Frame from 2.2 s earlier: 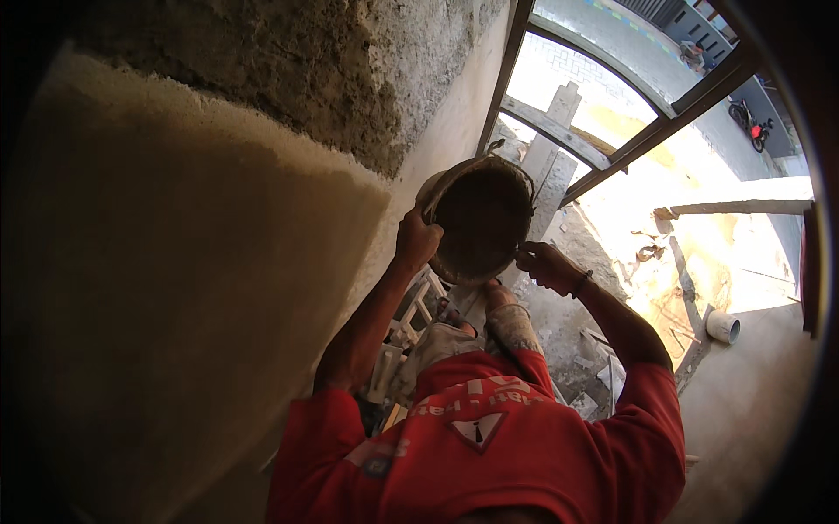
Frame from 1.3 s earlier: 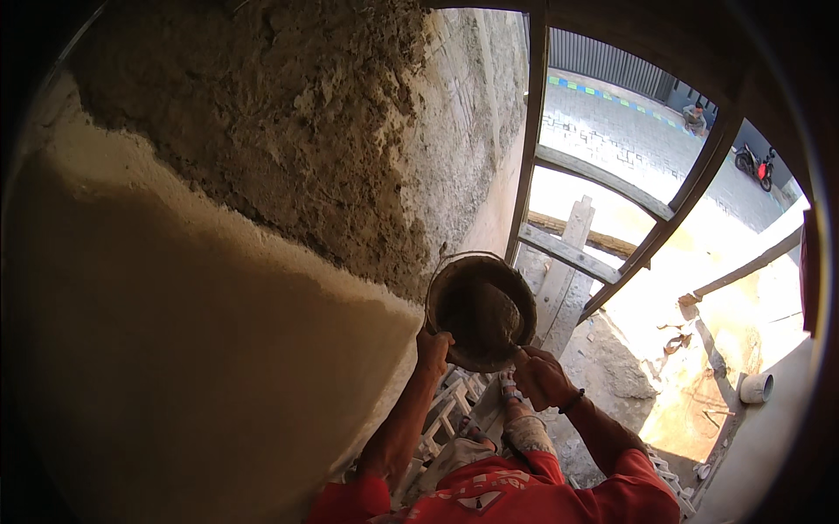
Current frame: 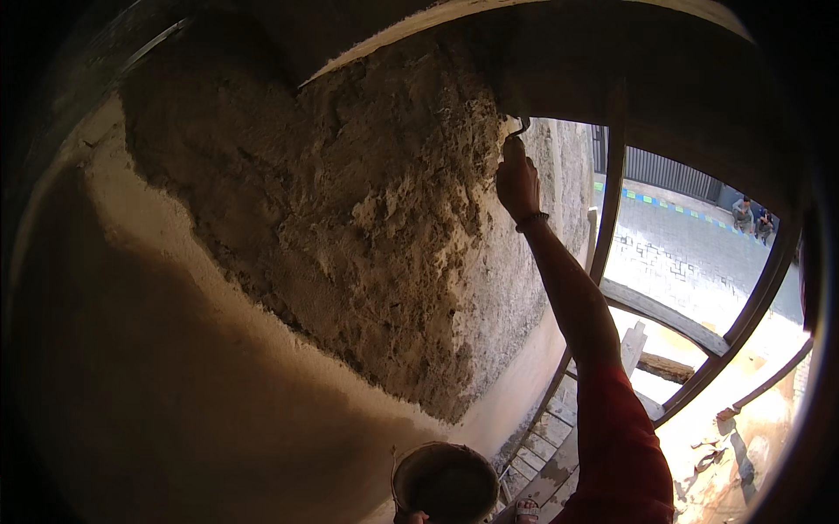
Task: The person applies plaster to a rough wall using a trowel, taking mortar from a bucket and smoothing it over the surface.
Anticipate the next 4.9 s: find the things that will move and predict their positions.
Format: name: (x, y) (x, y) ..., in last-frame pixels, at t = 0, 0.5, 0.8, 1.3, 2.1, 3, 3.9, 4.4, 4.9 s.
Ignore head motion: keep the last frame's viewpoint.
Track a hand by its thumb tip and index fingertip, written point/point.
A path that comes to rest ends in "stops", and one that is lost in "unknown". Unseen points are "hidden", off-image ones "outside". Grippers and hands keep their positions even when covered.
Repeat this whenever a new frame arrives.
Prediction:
mortar bucket: (446, 485) (459, 487) (487, 469) (526, 439) (516, 435) (494, 429) (473, 458) (466, 480) (484, 479)
wooden-handled trowel: (520, 128) (547, 421) (542, 450) (561, 458) (522, 462) (589, 371) (515, 132) (535, 327) (525, 460)
left hand: (428, 507)/(416, 496) (439, 505)/(421, 491) (461, 489)/(445, 468) (489, 457)/(489, 432) (485, 461)/(471, 430) (465, 457)/(447, 449) (453, 485)/(434, 473) (442, 504)/(430, 491) (456, 500)/(448, 481)
right hand: (502, 167)/(506, 142) (544, 459)/(546, 444) (553, 481)/(554, 474) (564, 464)/(565, 462) (542, 482)/(535, 487) (585, 407)/(576, 389) (513, 173)/(523, 161) (527, 358)/(529, 347) (540, 482)/(534, 473)

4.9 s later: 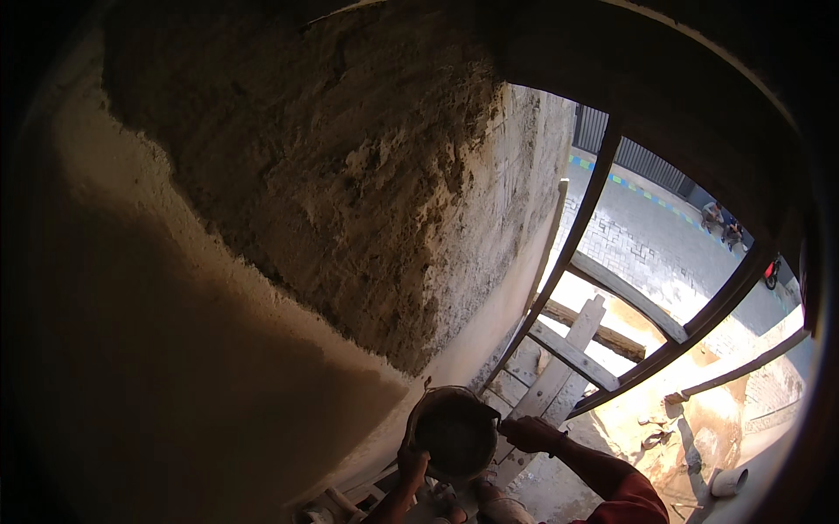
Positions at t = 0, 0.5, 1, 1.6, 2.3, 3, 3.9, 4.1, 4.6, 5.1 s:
mortar bucket: (452, 434) (466, 431) (445, 436) (410, 440) (369, 457) (344, 491) (340, 509) (346, 508) (347, 509) (356, 508)
wooden-handled trowel: (493, 417) (482, 465) (467, 468) (425, 468) (475, 384) (377, 357) (339, 335) (336, 319) (294, 315) (518, 429)
left hand: (426, 454)/(418, 435) (430, 452)/(422, 424) (414, 457)/(407, 437) (380, 467)/(372, 447) (349, 485)/(342, 476) (331, 518)/(318, 513) outside outside outside outside
right hand: (508, 439)/(501, 430) (489, 474)/(482, 469) (475, 470)/(470, 476) (448, 482)/(441, 488) (446, 417)/(454, 394) (343, 379)/(351, 370) (307, 345)/(314, 340) (301, 333)/(308, 332) (277, 345)/(280, 332) (387, 406)/(468, 381)

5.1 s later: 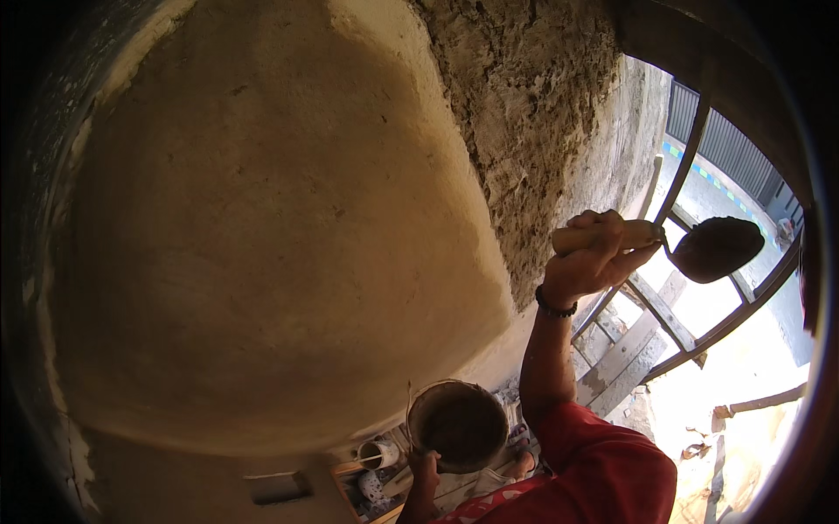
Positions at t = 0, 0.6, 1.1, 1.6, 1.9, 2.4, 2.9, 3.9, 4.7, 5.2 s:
mortar bucket: (458, 426) (483, 410) (532, 370) (565, 364) (575, 347) (578, 330) (575, 297) (591, 293) (579, 279) (582, 278)
wooden-handled trowel: (679, 244) (539, 331) (564, 347) (615, 345) (614, 356) (581, 356) (595, 320) (603, 307) (597, 295) (628, 247)
left hand: (439, 457)/(421, 450) (459, 439)/(448, 419) (505, 396)/(495, 361) (533, 386)/(530, 347) (551, 358)/(541, 328) (555, 347)/(539, 326) (552, 324)/(542, 311) (569, 319)/(550, 295) (557, 314)/(540, 284) (558, 303)/(541, 272)
right hand: (603, 221)/(642, 220) (547, 373)/(548, 358) (571, 367)/(570, 357) (625, 357)/(625, 349) (618, 356)/(619, 353) (601, 367)/(596, 362) (607, 321)/(607, 318) (621, 315)/(615, 313) (625, 292)/(620, 291) (649, 249)/(645, 246)

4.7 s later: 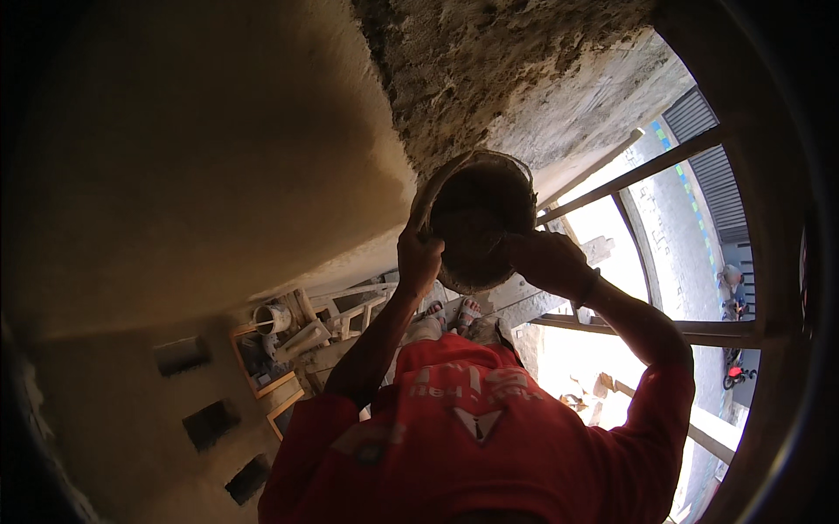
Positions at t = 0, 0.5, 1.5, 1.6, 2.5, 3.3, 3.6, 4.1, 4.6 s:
mortar bucket: (475, 219) (475, 221) (433, 206) (429, 206) (395, 281) (441, 196) (444, 200) (407, 206) (381, 248)
wooden-handled trowel: (488, 244) (543, 214) (490, 168) (487, 160) hidden (490, 177) (469, 214) (450, 167) hidden
left hand: (436, 246)/(431, 206) (437, 237)/(431, 197) (404, 251)/(377, 215) (401, 255)/(374, 219) (390, 327)/(358, 307) (405, 236)/(377, 192) (408, 239)/(380, 195) (377, 258)/(342, 216) (366, 302)/(337, 274)
right hand: (520, 256)/(515, 251) (566, 229)/(564, 222) (554, 182)/(546, 151) (556, 174)/(545, 139) unknown

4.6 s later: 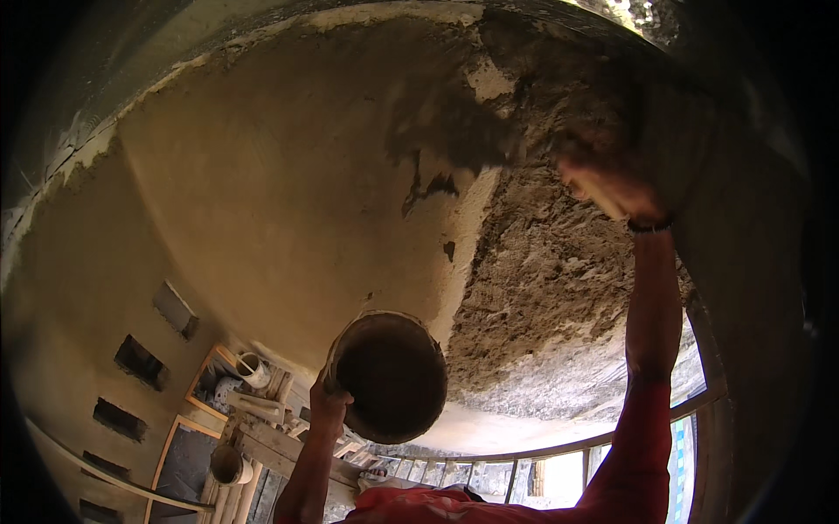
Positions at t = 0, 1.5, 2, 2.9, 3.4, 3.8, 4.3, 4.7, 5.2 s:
mortar bucket: (387, 377) (364, 399) (361, 406) (389, 400) (379, 400) (371, 398) (375, 404) (378, 409) (401, 391)
wooden-handled trowel: (501, 144) (537, 73) (455, 219) (478, 241) (578, 102) (594, 85) (493, 153) (552, 87) (453, 401)
left hand: (351, 399)/(347, 371) (333, 416)/(329, 385) (333, 423)/(327, 396) (359, 418)/(354, 394) (347, 415)/(344, 390) (342, 414)/(338, 391) (345, 419)/(341, 395) (350, 425)/(345, 403) (368, 405)/(370, 379)
right hand: (570, 161)/(563, 151) (571, 93)/(577, 79) (527, 182)/(517, 153) (518, 241)/(526, 232) (604, 128)/(611, 118) (623, 115)/(637, 100) (560, 164)/(561, 127) (571, 110)/(577, 96) (476, 411)/(477, 403)

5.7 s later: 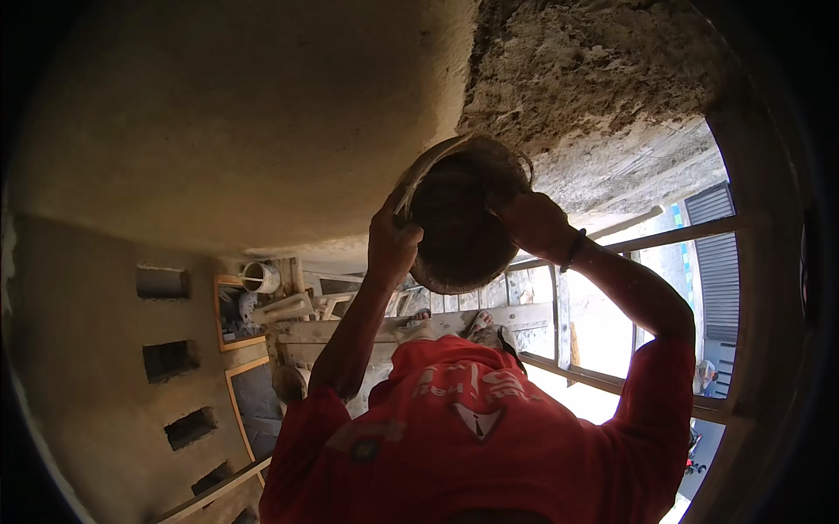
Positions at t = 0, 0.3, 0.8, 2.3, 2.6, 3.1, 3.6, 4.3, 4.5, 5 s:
mortar bucket: (461, 214) (450, 230) (469, 240) (403, 192) (400, 179) (394, 204) (343, 222) (329, 246) (326, 249) (319, 249)
wooden-handled trowel: (490, 206) (480, 230) (472, 276) (425, 219) (449, 184) (600, 216) hidden hidden hidden hidden
left hand: (413, 232)/(412, 185) (404, 242)/(408, 198) (436, 243)/(436, 208) (365, 206)/(366, 176) (362, 194)/(367, 165) (353, 213)/(353, 185) (299, 232)/(296, 203) (292, 258)/(287, 235) (289, 262)/(284, 239) (283, 265)/(277, 246)
right hand: (508, 221)/(498, 206) (526, 266)/(511, 247) (482, 302)/(482, 298) (421, 259)/(411, 243) (438, 227)/(437, 204) (561, 214)/(567, 192) unknown

